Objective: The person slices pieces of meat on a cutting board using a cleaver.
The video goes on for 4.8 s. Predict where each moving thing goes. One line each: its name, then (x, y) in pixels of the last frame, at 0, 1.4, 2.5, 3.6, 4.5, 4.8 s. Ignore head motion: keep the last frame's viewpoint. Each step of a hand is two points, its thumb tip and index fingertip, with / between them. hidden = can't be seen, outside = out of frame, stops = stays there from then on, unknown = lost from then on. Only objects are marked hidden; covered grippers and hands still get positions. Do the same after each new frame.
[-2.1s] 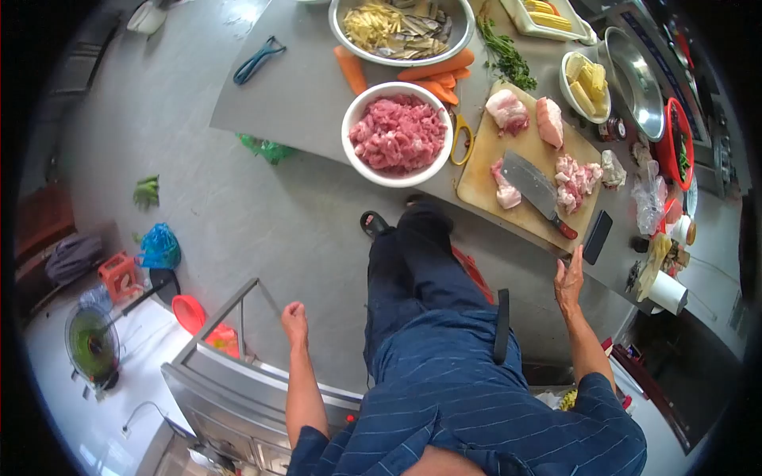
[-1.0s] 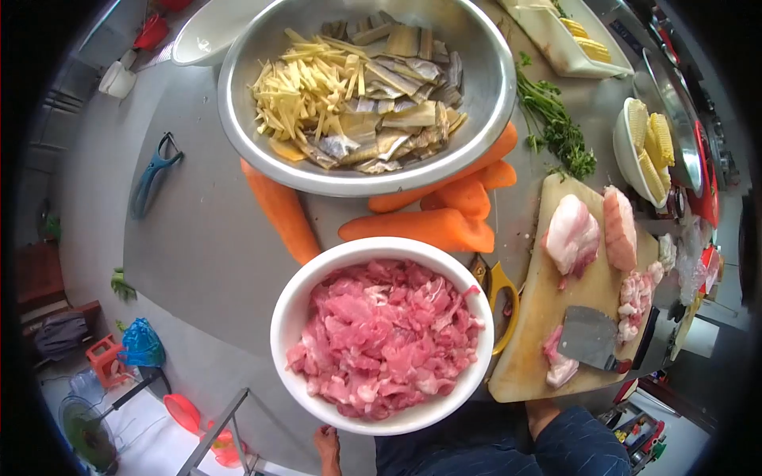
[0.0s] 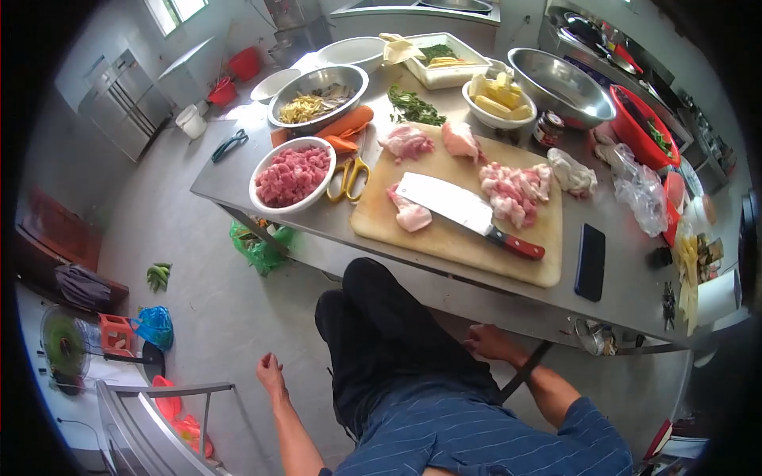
steel cleaver with red handle: (462, 211) (459, 207) (471, 182) (433, 187) (423, 202) (418, 200)
left hand: (274, 353)/(273, 352) (384, 244)/(381, 227) (418, 226)/(421, 202) (401, 201)/(407, 190) stops
right hand: (467, 343)/(472, 341) (496, 245)/(493, 220) (502, 210)/(499, 201) (471, 210)/(470, 204) (471, 238)/(477, 232) (463, 232)/(470, 231)

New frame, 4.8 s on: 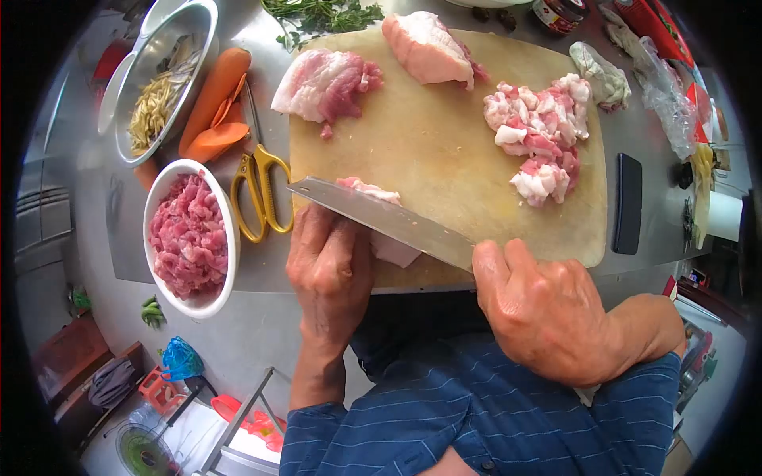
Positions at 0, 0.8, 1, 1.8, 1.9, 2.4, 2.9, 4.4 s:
steel cleaver with red handle: (395, 226) (416, 221) (391, 207) (418, 215) (392, 197) (381, 197) (409, 213) (395, 217)
left hand: (364, 222)/(366, 197) (363, 213)/(369, 193) (368, 213)/(374, 196) (367, 223)/(373, 204) (369, 224)/(376, 204) (372, 219)/(371, 205) (370, 219)/(370, 205) (364, 230)/(366, 217)
right hand: (493, 275)/(507, 273) (518, 276)/(523, 270) (492, 259)/(501, 249) (520, 267)/(524, 257) (486, 241)/(499, 234) (478, 246)/(485, 233) (505, 261)/(514, 254) (486, 248)/(494, 238)

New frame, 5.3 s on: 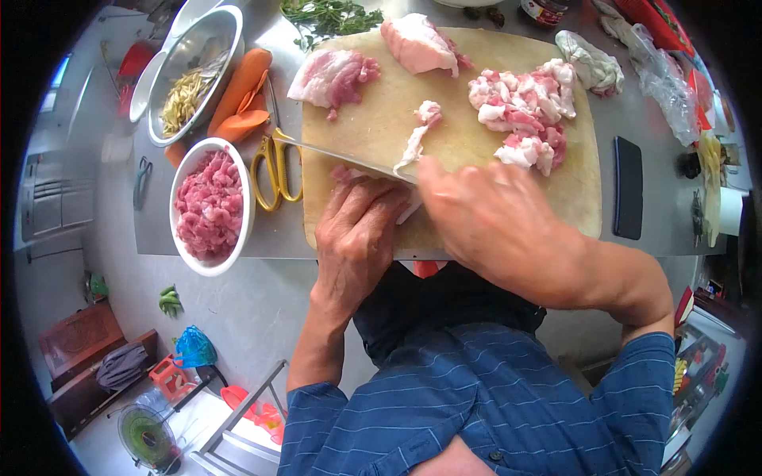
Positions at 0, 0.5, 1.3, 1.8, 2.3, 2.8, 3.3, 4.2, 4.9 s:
steel cleaver with red handle: (355, 162) (403, 167) (436, 145) (417, 165) (421, 182) (379, 168) (441, 190) (447, 156) (368, 155)
right hand: (436, 198)/(442, 186) (481, 221)/(493, 216) (496, 199)/(505, 194) (493, 217)/(504, 209) (508, 228)/(517, 220) (465, 209)/(471, 196) (523, 240)/(529, 226) (520, 223)/(531, 211) (450, 193)/(460, 184)

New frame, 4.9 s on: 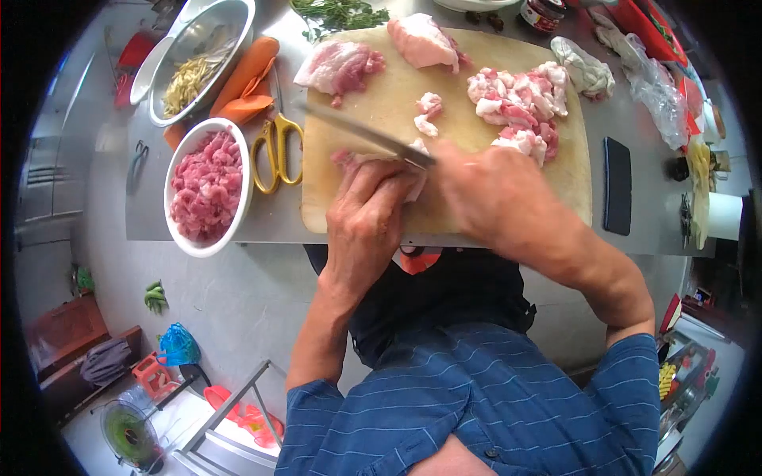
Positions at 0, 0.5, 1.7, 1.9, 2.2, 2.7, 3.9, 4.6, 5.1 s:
steel cleaver with red handle: (371, 137) (401, 148) (406, 161) (425, 174) (355, 148) (416, 152) (400, 168) (423, 184) (437, 117)
right hand: (450, 176)/(459, 169) (477, 196)/(483, 185) (486, 218)/(487, 198) (501, 229)/(501, 210) (443, 199)/(448, 191) (487, 209)/(497, 200) (475, 220)/(479, 207) (500, 231)/(508, 225) (508, 163)/(509, 150)

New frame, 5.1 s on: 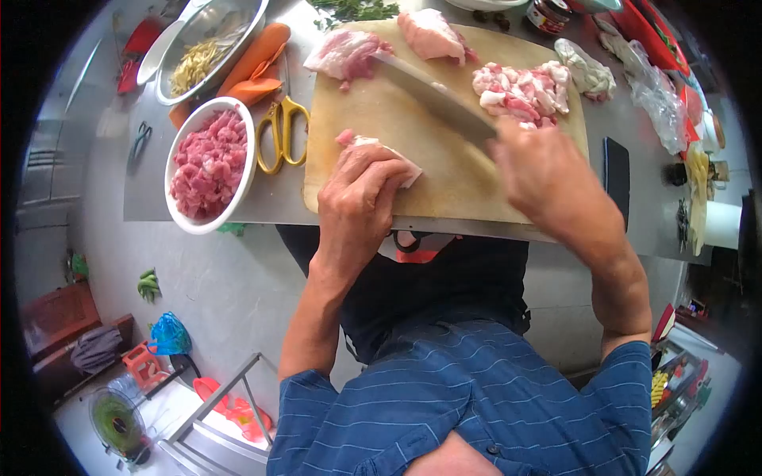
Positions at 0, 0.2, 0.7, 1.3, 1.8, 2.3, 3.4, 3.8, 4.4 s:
steel cleaver with red handle: (443, 104) (463, 92) (397, 141) (395, 146) (430, 174) (377, 135) (399, 135) (326, 108) (364, 127)
left hand: (401, 176)/(405, 168) (395, 171)/(399, 161) (389, 176)/(394, 164) (390, 178)/(396, 168) (395, 176)/(397, 169) (393, 175)/(394, 170) (373, 164)/(373, 148) (377, 172)/(384, 160) (366, 160)/(366, 147)
right hand: (510, 151)/(511, 139) (524, 152)/(528, 144) (462, 187)/(475, 183) (466, 199)/(475, 187) (502, 238)/(508, 229) (445, 190)/(454, 179) (467, 182)/(481, 178) (399, 146)/(406, 135) (443, 162)/(446, 148)

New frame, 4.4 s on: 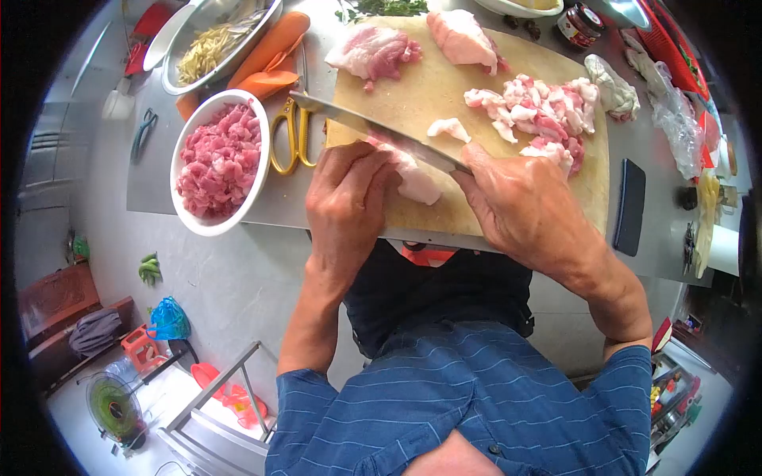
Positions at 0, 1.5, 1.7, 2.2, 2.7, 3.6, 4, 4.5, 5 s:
steel cleaver with red handle: (391, 136) (421, 161) (388, 150) (467, 103) (399, 147) (423, 140) (416, 149) (406, 143) (417, 146)
right hand: (471, 180)/(476, 165) (504, 205)/(510, 194) (474, 197)/(479, 184) (528, 159)/(537, 153) (479, 192)/(489, 184) (497, 195)/(508, 189) (493, 206)/(499, 194) (486, 198)/(492, 182) (496, 205)/(500, 182)

